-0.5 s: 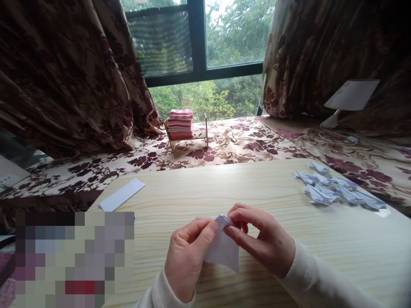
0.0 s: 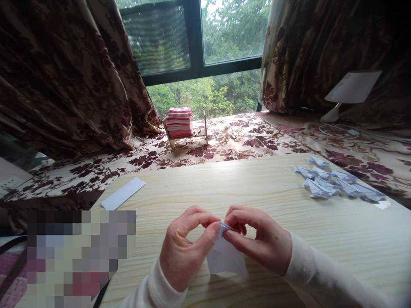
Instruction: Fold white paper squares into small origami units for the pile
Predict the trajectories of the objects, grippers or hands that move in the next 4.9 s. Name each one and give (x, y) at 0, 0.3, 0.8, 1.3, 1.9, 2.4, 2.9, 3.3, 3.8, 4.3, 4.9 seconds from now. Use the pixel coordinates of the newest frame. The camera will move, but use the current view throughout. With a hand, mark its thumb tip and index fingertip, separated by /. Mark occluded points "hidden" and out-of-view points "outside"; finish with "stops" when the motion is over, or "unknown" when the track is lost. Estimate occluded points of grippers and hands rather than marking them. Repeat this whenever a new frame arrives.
small creased white paper square: (225, 252) (226, 255) (234, 259) (230, 242) (232, 244) (233, 247) (230, 251) (237, 258) (217, 195) (219, 199) (219, 200)
left hand: (218, 225)/(223, 227) (213, 222)/(213, 235) (216, 221)/(213, 232) (212, 217)/(211, 225) (214, 222)/(215, 232) (216, 225)/(219, 235) (214, 225)/(218, 237) (219, 231)/(217, 247) (196, 203)/(199, 216) (220, 220)/(221, 229) (226, 222)/(230, 224)
right hand: (226, 231)/(230, 241) (223, 234)/(226, 238) (225, 222)/(231, 239) (229, 216)/(228, 223) (229, 221)/(232, 230) (230, 223)/(231, 232) (227, 224)/(224, 226) (225, 231)/(231, 243) (223, 217)/(228, 225) (226, 206)/(228, 223) (219, 220)/(214, 225)

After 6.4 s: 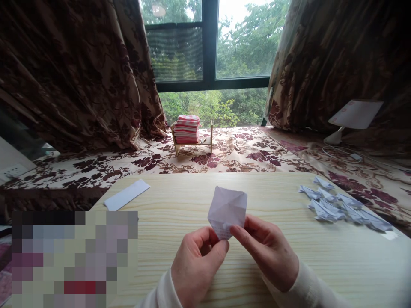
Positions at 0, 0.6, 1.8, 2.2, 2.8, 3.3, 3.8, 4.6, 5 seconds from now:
small creased white paper square: (227, 211) (228, 215) (228, 240) (243, 241) (236, 245) (232, 247) (233, 245) (230, 253) (230, 254)
left hand: (231, 238)/(233, 246) (232, 245)/(235, 258) (210, 228)/(213, 228) (227, 254)/(229, 253) (238, 272)/(244, 263) (238, 274)/(241, 254) (238, 275)/(241, 253) (227, 256)/(227, 252) (215, 240)/(216, 237)
right hand: (231, 228)/(230, 240) (235, 219)/(236, 246) (248, 238)/(242, 220) (247, 227)/(242, 221) (253, 218)/(254, 231) (242, 243)/(244, 250) (241, 246)/(246, 254) (240, 249)/(236, 257) (241, 248)/(235, 252)

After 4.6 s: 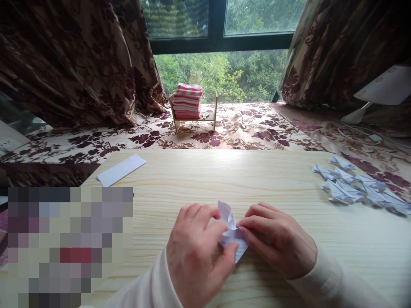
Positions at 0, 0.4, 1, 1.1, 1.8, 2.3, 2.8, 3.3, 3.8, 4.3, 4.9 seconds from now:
small creased white paper square: (231, 232) (231, 233) (232, 232) (233, 233) (231, 234) (233, 234) (234, 233) (234, 235) (235, 241) (233, 242) (233, 245)
left hand: (228, 236)/(229, 232) (215, 218)/(216, 215) (217, 224)/(216, 231) (218, 223)/(218, 231) (219, 216)/(215, 226) (217, 223)/(220, 230) (235, 248)/(237, 231) (237, 254)/(238, 229) (235, 270)/(240, 237) (228, 268)/(234, 243) (229, 270)/(230, 250)
right hand: (243, 228)/(238, 236) (244, 228)/(237, 230) (245, 224)/(244, 231) (244, 225)/(243, 230) (242, 226)/(243, 233) (244, 225)/(243, 233) (243, 227)/(243, 234) (242, 231)/(235, 230) (241, 233)/(240, 240) (241, 234)/(234, 236) (236, 235)/(230, 238)

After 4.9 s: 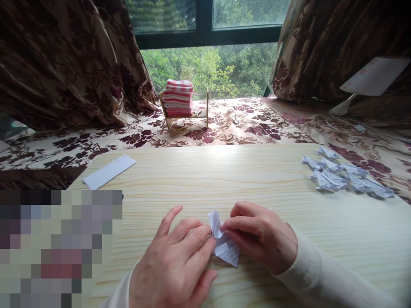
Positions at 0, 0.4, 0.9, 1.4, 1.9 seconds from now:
left hand: (219, 265)/(220, 246) (223, 267)/(222, 248) (223, 272)/(222, 249) (229, 276)/(228, 243) (229, 281)/(228, 251)
right hand: (226, 230)/(221, 233) (226, 230)/(220, 236) (231, 231)/(221, 236) (239, 239)/(225, 239) (238, 242)/(224, 240)

